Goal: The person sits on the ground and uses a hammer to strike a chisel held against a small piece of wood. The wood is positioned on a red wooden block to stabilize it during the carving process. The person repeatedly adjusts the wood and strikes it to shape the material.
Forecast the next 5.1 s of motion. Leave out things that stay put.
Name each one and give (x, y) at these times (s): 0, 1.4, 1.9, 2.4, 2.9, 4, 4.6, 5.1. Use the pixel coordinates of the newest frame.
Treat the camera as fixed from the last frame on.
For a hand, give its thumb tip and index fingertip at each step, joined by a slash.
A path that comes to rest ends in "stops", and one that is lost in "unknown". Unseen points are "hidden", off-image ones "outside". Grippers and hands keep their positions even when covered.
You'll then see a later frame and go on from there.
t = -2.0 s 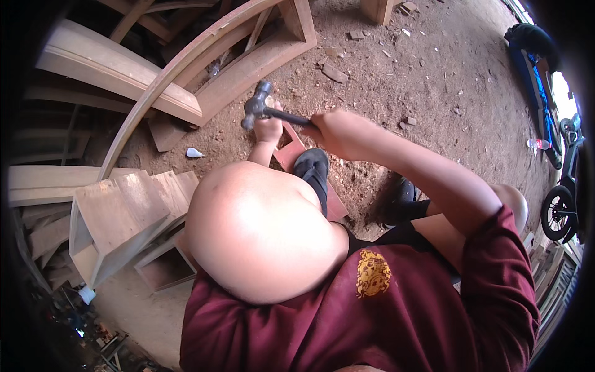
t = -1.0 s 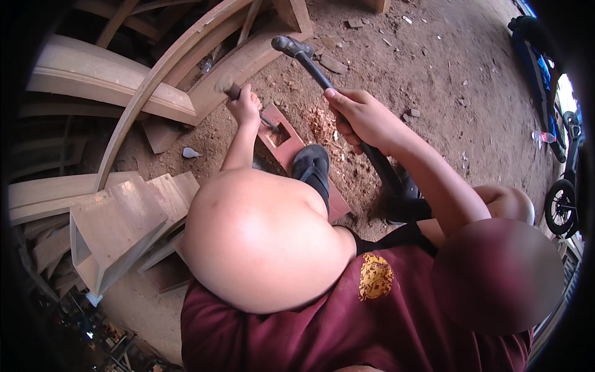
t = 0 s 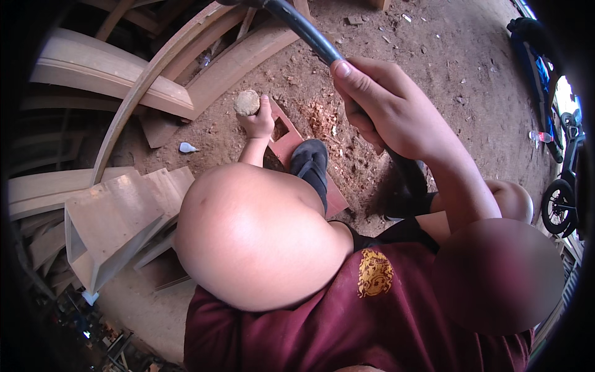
ball-peen hammer with dark handle: (325, 50) (297, 101) (305, 105) (338, 81) (326, 68) (277, 91) (318, 104) (325, 75)
wooden-handled chisel: (251, 107) (264, 103) (253, 106) (237, 108) (245, 108) (254, 101) (247, 91) (240, 113)
left hand: (263, 97)/(263, 102) (277, 91)/(271, 86) (265, 91)/(263, 96) (247, 94)/(243, 100) (258, 97)/(256, 105) (267, 91)/(265, 93) (258, 78)/(257, 90) (251, 100)/(250, 107)
right hand: (336, 63)/(348, 100) (304, 108)/(322, 118) (313, 116)/(325, 132) (337, 90)/(348, 111) (334, 74)/(342, 107) (287, 105)/(307, 113) (318, 111)/(331, 131) (331, 83)/(343, 109)

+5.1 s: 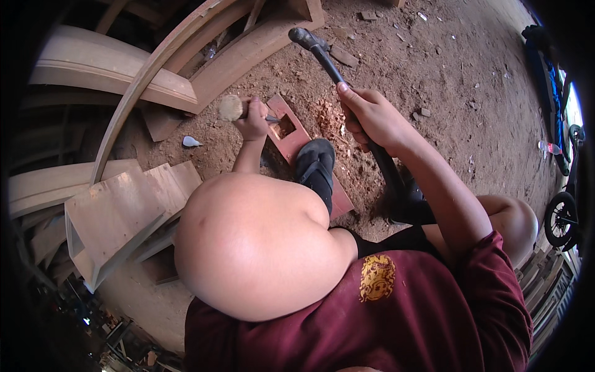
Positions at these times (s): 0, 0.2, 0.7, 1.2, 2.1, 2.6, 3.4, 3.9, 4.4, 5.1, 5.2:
ball-peen hammer with dark handle: (335, 75) (330, 77) (339, 98) (314, 13) (342, 74) (315, 84) (280, 105) (294, 113) (295, 121) (345, 83) (343, 79)
wooden-handled chisel: (244, 111) (242, 111) (256, 99) (269, 92) (235, 113) (239, 114) (251, 106) (257, 106) (254, 107) (243, 96) (240, 105)
left hand: (255, 97)/(254, 104) (256, 96)/(255, 104) (271, 93)/(268, 94) (282, 88)/(279, 88) (245, 98)/(245, 107) (252, 100)/(251, 109) (265, 95)/(260, 90) (276, 88)/(272, 87) (266, 93)/(264, 93) (252, 83)/(251, 94) (250, 91)/(250, 101)
right hand: (341, 84)/(352, 113) (339, 86)/(350, 117) (312, 31)/(313, 69) (296, 47)/(312, 73) (344, 83)/(356, 114) (324, 92)/(339, 125) (291, 115)/(309, 117) (301, 126)/(311, 123) (304, 138)/(317, 134) (343, 90)/(356, 114) (344, 87)/(350, 117)

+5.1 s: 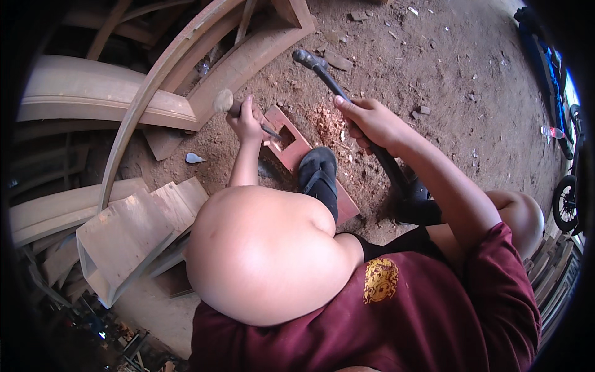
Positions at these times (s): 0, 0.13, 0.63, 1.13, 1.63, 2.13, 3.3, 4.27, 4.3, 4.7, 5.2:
ball-peen hammer with dark handle: (337, 91) (335, 87) (323, 83) (267, 66) outside (335, 120) (317, 100) (329, 156) (313, 94) (329, 126) (338, 109)
wooden-handled chisel: (238, 112) (236, 121) (246, 118) (260, 105) (257, 110) (246, 113) (250, 118) (270, 107) (272, 104) (253, 117) (247, 111)
left hand: (246, 97)/(246, 109) (245, 107)/(246, 116) (258, 107)/(255, 108) (270, 102)/(269, 107) (266, 107)/(264, 107) (256, 103)/(260, 116) (261, 107)/(259, 111) (279, 108)/(274, 104) (279, 107)/(274, 105) (258, 108)/(258, 108) (256, 105)/(257, 116)
right hand: (336, 99)/(352, 122) (337, 95)/(346, 125) (327, 97)/(340, 118) (282, 100)/(299, 104) unknown

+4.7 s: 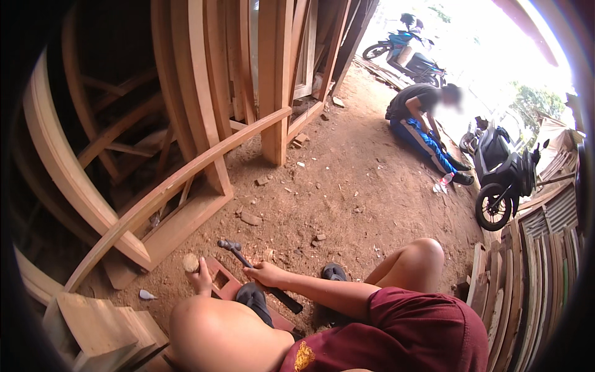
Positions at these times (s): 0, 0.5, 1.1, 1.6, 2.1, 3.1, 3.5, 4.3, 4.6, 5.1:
ball-peen hammer with dark handle: (248, 266) (251, 252) (244, 242) (238, 243) (237, 245) (241, 271) (240, 253) (263, 219) (226, 261) (238, 282)
wooden-handled chisel: (193, 266) (190, 260) (187, 271) (188, 276) (192, 279) (186, 283) (193, 285) (199, 273) (200, 272) (193, 266)
left hand: (196, 259)/(196, 259) (196, 256)/(197, 264) (193, 262)/(195, 266) (194, 265)/(194, 269) (197, 268)/(197, 272) (192, 269)/(194, 274) (198, 272)/(201, 276) (207, 264)/(208, 267) (207, 262)/(207, 265) (198, 261)/(198, 263)
right hand: (240, 270)/(251, 281) (245, 259)/(256, 271) (241, 247)/(254, 260) (235, 250)/(247, 263) (235, 253)/(247, 265) (248, 275)/(262, 286) (246, 257)/(258, 272) (263, 200)/(245, 219) (229, 266)/(243, 275) (239, 287)/(252, 293)

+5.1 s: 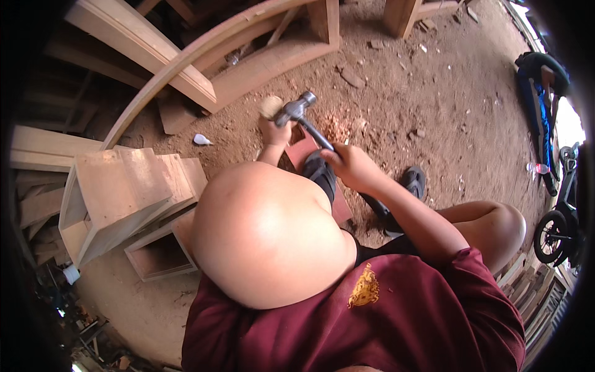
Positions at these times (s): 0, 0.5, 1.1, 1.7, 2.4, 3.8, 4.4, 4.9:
ball-peen hammer with dark handle: (324, 143) (354, 116) (352, 81) (335, 124) (346, 125) (461, 47) (347, 110) (349, 97)
wooden-handled chisel: (272, 111) (250, 102) (265, 124) (296, 120) (250, 108) (279, 110) (254, 97) (261, 119)
left hand: (280, 106)/(279, 109) (262, 92)/(260, 101) (279, 113)/(279, 119) (303, 118)/(298, 113) (262, 96)/(261, 105) (292, 105)/(291, 111) (267, 89)/(264, 97) (277, 107)/(275, 114)
right hand: (323, 150)/(334, 161) (347, 122)/(357, 139) (362, 87)/(362, 119) (336, 131)/(345, 147) (343, 131)/(350, 151) (449, 36)/(399, 75) (347, 116)/(354, 137) (356, 103)/(360, 130)

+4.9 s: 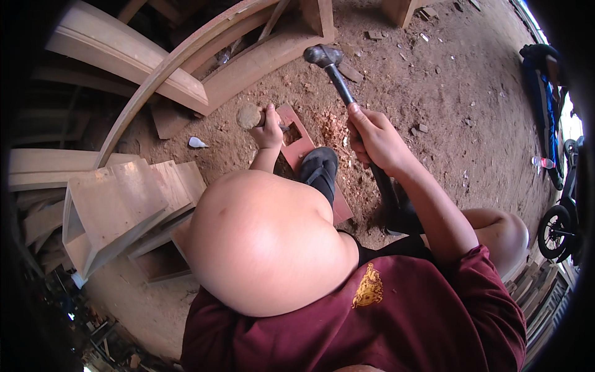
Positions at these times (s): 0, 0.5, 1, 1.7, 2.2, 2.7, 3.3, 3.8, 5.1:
ball-peen hammer with dark handle: (347, 98) (428, 52) (326, 71) (346, 111) (347, 86) (454, 78) (325, 29) (358, 91) (445, 62)
wooden-handled chisel: (258, 119) (285, 115) (273, 107) (257, 98) (264, 110) (262, 114) (268, 112) (263, 93) (284, 131)
left hand: (274, 105)/(272, 113) (296, 105)/(295, 112) (291, 100)/(289, 106) (272, 87)/(269, 97) (280, 102)/(278, 109) (277, 106)/(274, 112) (285, 103)/(284, 109) (273, 86)/(268, 96) (297, 116)/(293, 119)
right hand: (355, 104)/(359, 133) (429, 61)/(409, 106) (335, 89)/(342, 114) (348, 118)/(357, 140) (353, 96)/(360, 131) (488, 4)/(426, 52) (302, 86)/(312, 96) (356, 100)/(366, 124) (429, 86)/(399, 121)

